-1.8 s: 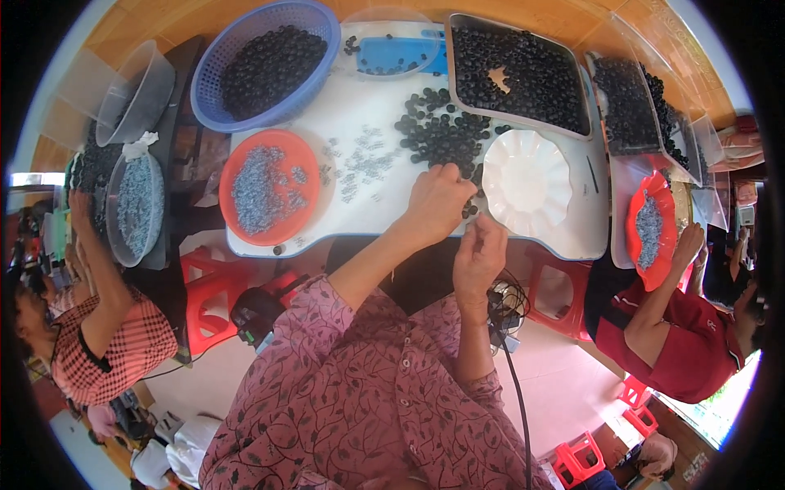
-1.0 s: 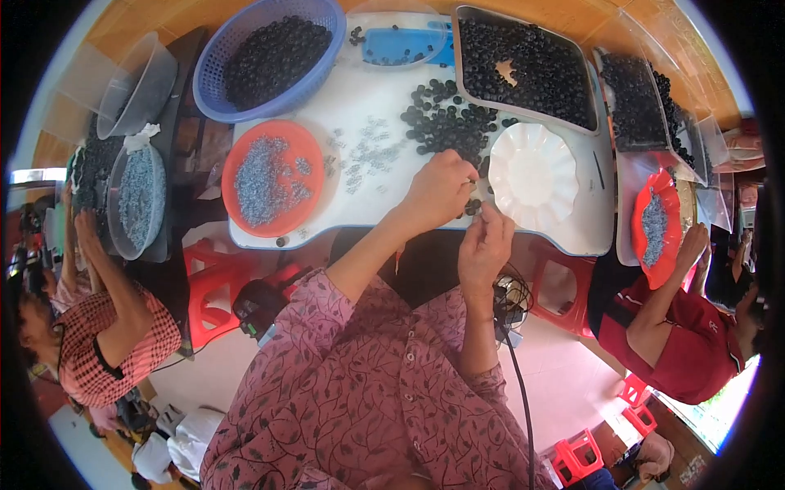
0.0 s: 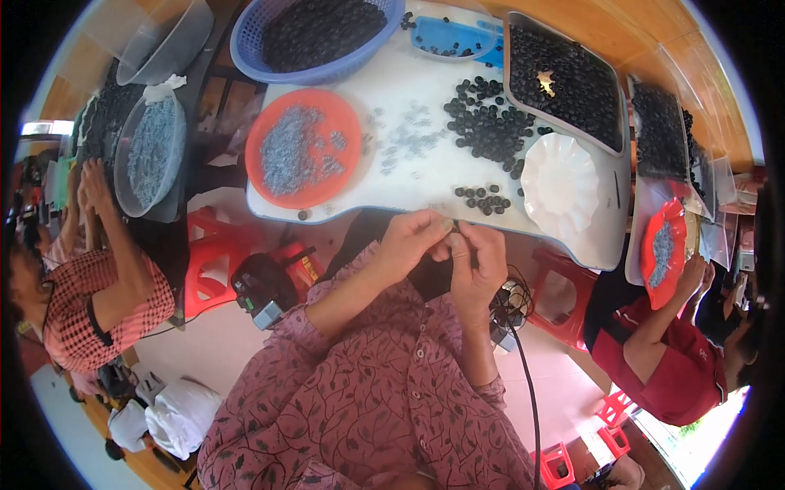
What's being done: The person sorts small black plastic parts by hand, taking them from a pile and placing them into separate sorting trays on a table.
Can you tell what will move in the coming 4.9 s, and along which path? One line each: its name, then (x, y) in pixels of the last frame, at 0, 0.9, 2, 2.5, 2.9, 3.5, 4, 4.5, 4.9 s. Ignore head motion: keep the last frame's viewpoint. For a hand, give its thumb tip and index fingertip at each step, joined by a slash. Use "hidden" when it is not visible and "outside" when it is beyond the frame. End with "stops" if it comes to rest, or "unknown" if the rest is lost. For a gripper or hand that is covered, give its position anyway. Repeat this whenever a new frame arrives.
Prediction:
small round black plastic part: hidden (463, 195) (455, 226) (425, 231) stops
left hand: (443, 219)/(452, 228) (459, 199)/(460, 186) (441, 219)/(456, 213) (415, 225)/(428, 220) (415, 222)/(427, 217) (414, 221)/(425, 216) (414, 217)/(426, 211) (420, 226)/(431, 220) (416, 223)/(431, 218)
right hand: (457, 237)/(467, 224) (459, 241)/(465, 236) (471, 236)/(475, 232) (457, 218)/(459, 211) (453, 212)/(456, 208) (451, 210)/(457, 204) (445, 223)/(449, 217) (435, 237)/(437, 231) (439, 233)/(442, 228)

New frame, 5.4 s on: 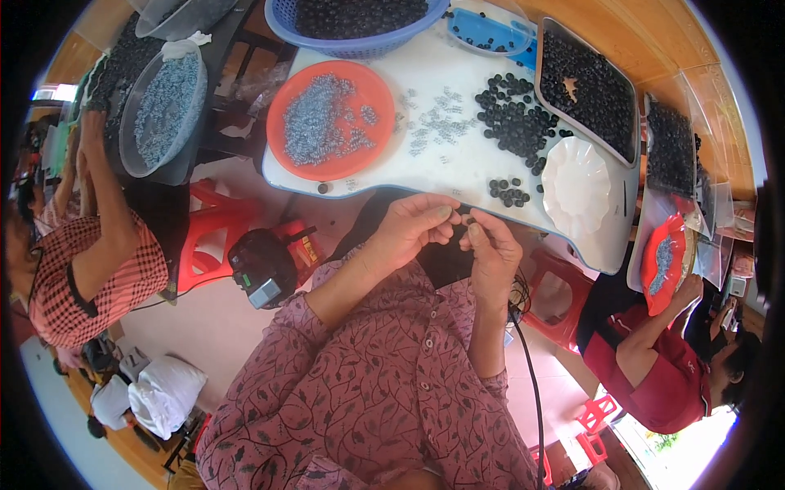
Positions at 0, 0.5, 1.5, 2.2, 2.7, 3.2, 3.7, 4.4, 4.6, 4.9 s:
small round black plastic part: (461, 218) (457, 217) (458, 221) (457, 226) (454, 231) (452, 229) (450, 234) (425, 203) (426, 202) (444, 227)
left hand: (441, 208)/(454, 204) (442, 206)/(459, 202) (447, 216)/(460, 208) (448, 223)/(456, 215) (447, 226)/(451, 218) (446, 230)/(450, 219) (445, 234)/(453, 229) (414, 191)/(432, 191) (415, 191)/(434, 192) (438, 222)/(445, 220)
right hand: (473, 226)/(474, 210) (470, 227)/(473, 217) (462, 230)/(468, 220) (455, 231)/(461, 225) (448, 233)/(452, 224) (446, 235)/(451, 229) (444, 244)/(451, 237) (454, 241)/(457, 233) (451, 239)/(453, 227) (447, 234)/(450, 222)

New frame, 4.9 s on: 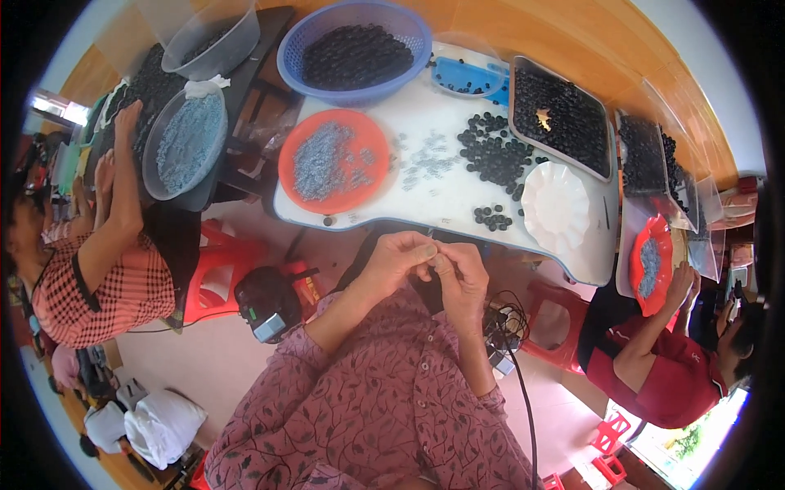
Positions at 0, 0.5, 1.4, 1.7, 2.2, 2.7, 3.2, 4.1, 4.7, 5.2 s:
small round black plastic part: hidden hidden hidden hidden hidden (462, 190) (453, 219) (451, 241) stops
left hand: (430, 247)/(436, 247) (434, 241)/(439, 242) (383, 80)/(374, 78) (429, 179)/(427, 174) (471, 179)/(470, 169) (470, 194)/(469, 187) (445, 211)/(458, 211) (443, 231)/(453, 230) (444, 243)/(452, 240) (447, 240)/(456, 240)
right hand: (438, 257)/(440, 245) (440, 250)/(444, 248) (452, 245)/(454, 240) (453, 232)/(455, 221) (452, 229)/(456, 225) (465, 243)/(467, 239) (471, 245)/(470, 242) (460, 247)/(461, 246) stops

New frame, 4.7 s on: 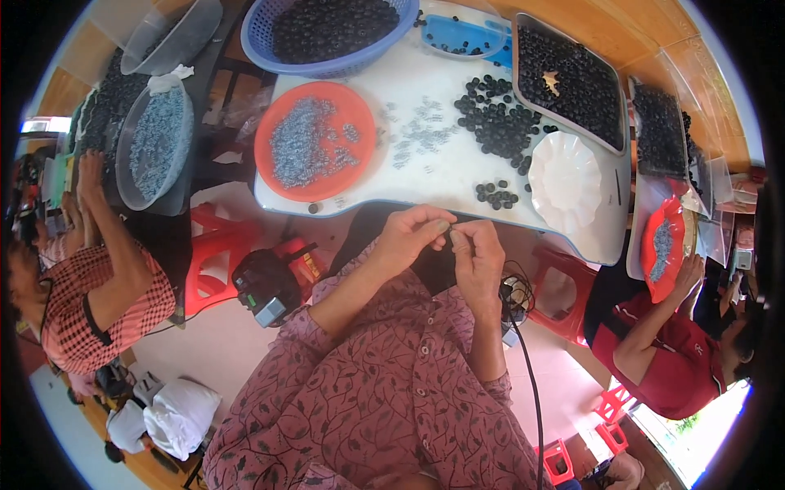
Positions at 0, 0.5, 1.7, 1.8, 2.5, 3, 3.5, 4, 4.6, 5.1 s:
right hand: (458, 233)/(461, 231) (458, 230)/(459, 230) (467, 222)/(464, 219) (472, 215)/(470, 209) (497, 179)/(485, 150) (503, 198)/(496, 180) (481, 182)/(487, 173) (475, 179)/(479, 171) (460, 216)/(456, 201) (456, 224)/(455, 208)

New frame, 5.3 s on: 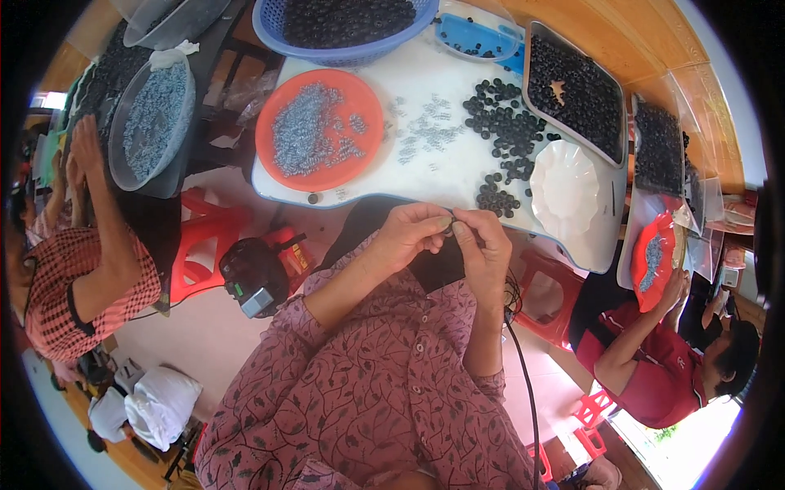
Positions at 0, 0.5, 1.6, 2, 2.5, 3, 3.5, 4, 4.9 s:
right hand: (458, 224)/(460, 212) (462, 227)/(462, 218) (462, 228)/(465, 221) (462, 230)/(466, 223) (456, 230)/(460, 223) (452, 236)/(456, 225) (449, 237)/(453, 229) (463, 238)/(469, 222) (456, 234)/(458, 222)

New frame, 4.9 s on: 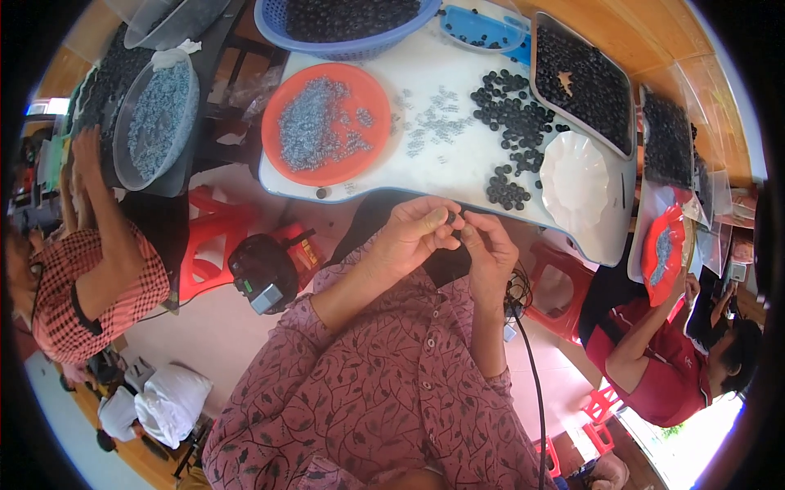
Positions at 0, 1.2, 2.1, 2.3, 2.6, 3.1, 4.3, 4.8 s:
left hand: (439, 211)/(454, 208) (460, 235)/(470, 216) (361, 30)/(357, 15) (368, 32)/(360, 15) (468, 162)/(476, 154) (471, 184)/(482, 176) (457, 214)/(463, 200) (449, 215)/(457, 201)
right hand: (465, 228)/(468, 215) (472, 232)/(470, 226) (464, 227)/(463, 225) (475, 226)/(476, 224) (497, 220)/(501, 213) (499, 213)/(503, 204) (468, 210)/(467, 212) (462, 211)/(458, 213)

